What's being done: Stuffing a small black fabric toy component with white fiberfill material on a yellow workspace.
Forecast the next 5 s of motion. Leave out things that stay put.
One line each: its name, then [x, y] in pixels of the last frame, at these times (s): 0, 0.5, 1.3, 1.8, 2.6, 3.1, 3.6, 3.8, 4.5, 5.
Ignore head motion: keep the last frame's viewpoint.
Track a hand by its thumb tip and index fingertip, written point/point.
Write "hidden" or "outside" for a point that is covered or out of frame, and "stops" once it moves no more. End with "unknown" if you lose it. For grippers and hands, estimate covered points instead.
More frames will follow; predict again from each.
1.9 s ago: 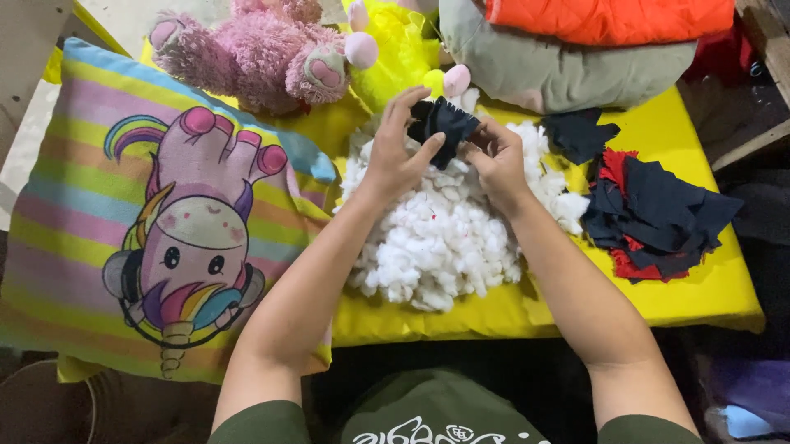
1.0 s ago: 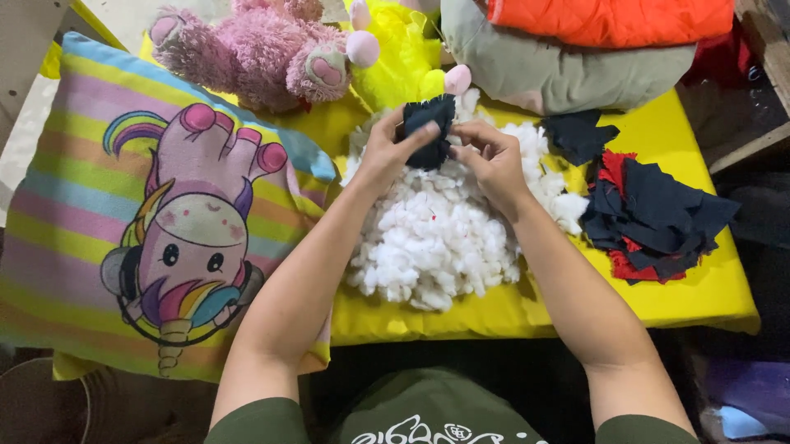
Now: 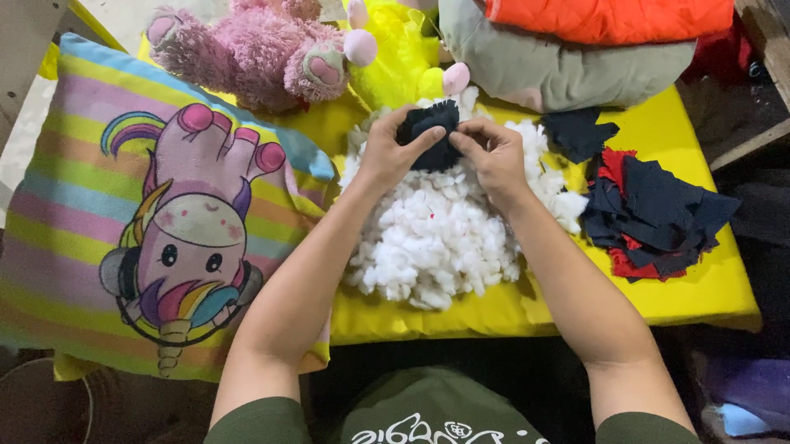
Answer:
small black fabric toy piece: [431, 133] [424, 136] [436, 140] [445, 129] [449, 127] [452, 126] [441, 130] [437, 139] stops
left hand: [435, 125]/[432, 120] [436, 132]/[428, 122] [448, 140]/[440, 117] [449, 134]/[443, 129] [440, 132]/[439, 132] [447, 137]/[446, 142] [431, 123]/[434, 133] [432, 124]/[435, 134] [433, 126]/[437, 127] [425, 128]/[431, 126]
right hand: [451, 132]/[456, 132] [452, 133]/[444, 134] [446, 147]/[447, 138] [459, 135]/[469, 130] [453, 135]/[459, 129] [459, 136]/[456, 133] [450, 139]/[442, 137] [445, 135]/[443, 136] [447, 139]/[453, 131] [426, 157]/[441, 146]

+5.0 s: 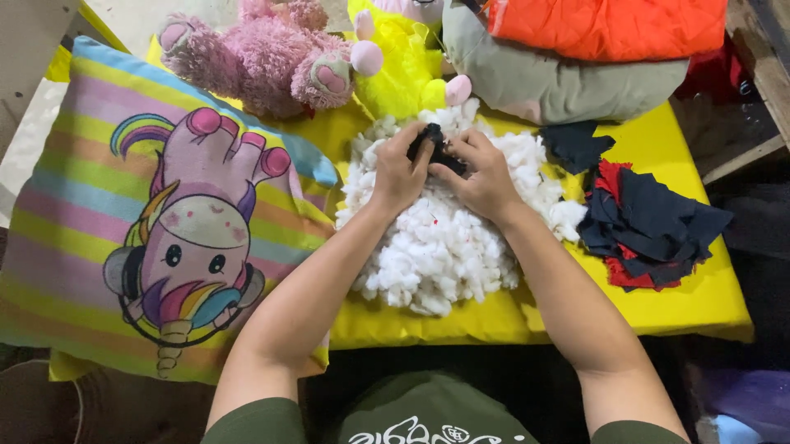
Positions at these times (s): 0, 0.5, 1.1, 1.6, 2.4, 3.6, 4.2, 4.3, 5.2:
small black fabric toy piece: [437, 147] [434, 148] [439, 136] [444, 137] [445, 145] [446, 141] [454, 150] [455, 146] [452, 141]
left hand: [429, 136]/[434, 134] [427, 136]/[436, 127] [442, 140]/[435, 120] [440, 135]/[440, 128] [433, 128]/[438, 132] [424, 124]/[428, 114] [444, 144]/[446, 140] [442, 139]/[442, 138] [441, 144]/[438, 148]
right hand: [429, 164]/[444, 154] [431, 172]/[440, 157] [451, 151]/[457, 147] [451, 151]/[463, 136] [452, 159]/[449, 146] [460, 140]/[461, 138] [447, 150]/[461, 135] [440, 154]/[460, 131] [446, 150]/[453, 137]

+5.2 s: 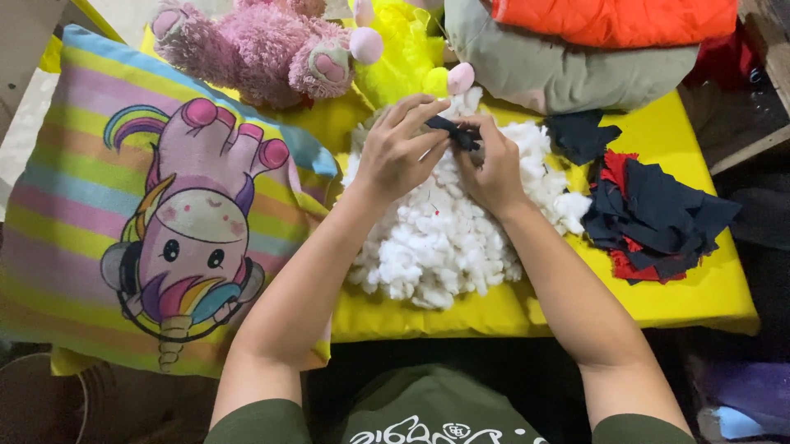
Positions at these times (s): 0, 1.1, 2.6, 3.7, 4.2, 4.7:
small black fabric toy piece: [456, 132] [465, 140] [455, 131] [472, 107] stops
left hand: [445, 135]/[442, 140] [446, 134]/[449, 134] [397, 94]/[399, 96] [362, 97]/[371, 67] [391, 122]/[416, 91] [374, 119]/[392, 92]
right hand: [450, 142]/[457, 128] [450, 146]/[458, 133] [456, 146]/[455, 130] [468, 116]/[482, 149] [467, 120]/[471, 136] [465, 119]/[477, 149]

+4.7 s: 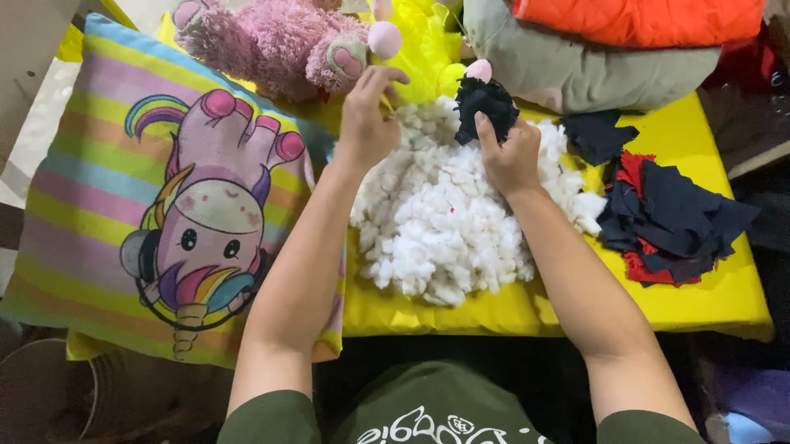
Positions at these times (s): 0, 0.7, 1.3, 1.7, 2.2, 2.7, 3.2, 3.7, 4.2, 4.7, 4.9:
small black fabric toy piece: [485, 109] [484, 108] [427, 27] [426, 30] [547, 120] [505, 99] [497, 108] [449, 121] [463, 125] stops
small tuft of white fiberfill: hidden hidden hidden hidden hidden [407, 107] [448, 96] [398, 120] [404, 126] [405, 89] [393, 107]
left hand: [388, 113]/[407, 86] [416, 115]/[427, 103] [486, 174]/[482, 165] [466, 138]/[498, 126] [413, 119]/[415, 101] [412, 100]/[414, 100] [452, 98]/[456, 94] [398, 119]/[408, 108] [415, 130]/[424, 122] [410, 94]/[415, 96] [407, 104]/[402, 115]
right hand: [479, 115]/[491, 146] [479, 116]/[484, 133] [421, 31]/[423, 40] [421, 43]/[430, 17] [542, 123]/[566, 152] [503, 105]/[512, 98] [489, 115]/[502, 112] [428, 122]/[439, 87] [443, 121]/[453, 111] [440, 118]/[451, 111] [443, 116]/[445, 115]

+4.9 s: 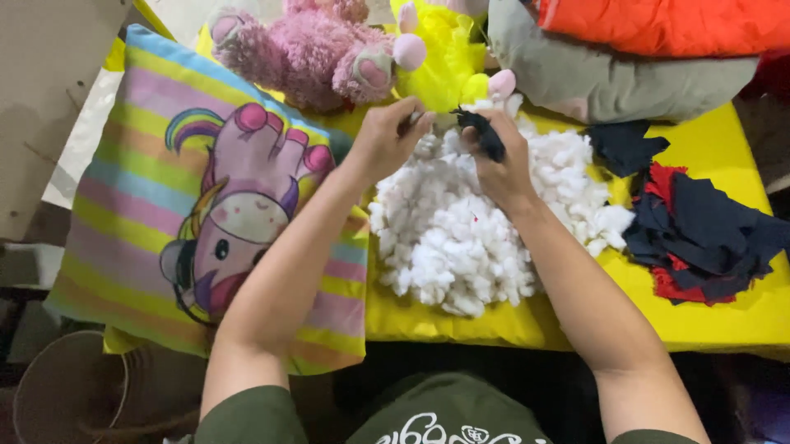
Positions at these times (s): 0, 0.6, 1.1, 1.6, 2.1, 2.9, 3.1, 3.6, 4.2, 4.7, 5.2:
small black fabric toy piece: [481, 132] [469, 133] [467, 137] [460, 150] [444, 127] [448, 141] [443, 141] [444, 137] [456, 128] stops
small tuft of white fiberfill: [417, 118] [419, 136] [417, 132] [409, 132] [402, 132] [423, 151] [422, 153] [419, 147] [418, 152] [416, 157] [451, 138]
left hand: [431, 115]/[425, 125] [424, 112]/[434, 112] [429, 115]/[423, 113] [424, 110]/[424, 136] [429, 123]/[422, 134] [445, 145]/[437, 153] [441, 147]/[429, 156] [437, 135]/[431, 151] [443, 144]/[469, 135] [436, 139]/[461, 133] [445, 141]/[444, 116]
right hand: [466, 127]/[468, 126] [460, 137]/[467, 128] [454, 138]/[461, 126] [462, 158]/[449, 137] [455, 136]/[473, 127] [451, 148]/[455, 150] [450, 151]/[451, 145] [447, 148]/[450, 141] [459, 142]/[464, 146] stops

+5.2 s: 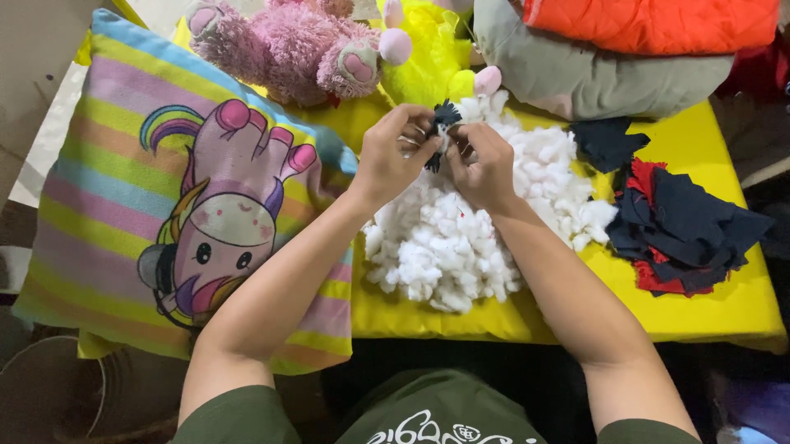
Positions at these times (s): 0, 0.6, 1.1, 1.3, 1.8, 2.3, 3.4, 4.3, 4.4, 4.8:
left hand: [434, 137]/[433, 112] [426, 137]/[429, 134] [429, 139]/[438, 139] [429, 140]/[445, 140] [436, 139]/[442, 135] [435, 140]/[434, 135] [427, 134]/[430, 131] [426, 135]/[431, 136] stops
right hand: [452, 137]/[451, 139] [442, 146]/[446, 148] [436, 143]/[445, 146] [448, 137]/[457, 142] [451, 137]/[452, 140] [450, 137]/[452, 131] [456, 137]/[446, 135] [444, 140]/[450, 142] [446, 142]/[452, 145] [450, 142]/[451, 143]

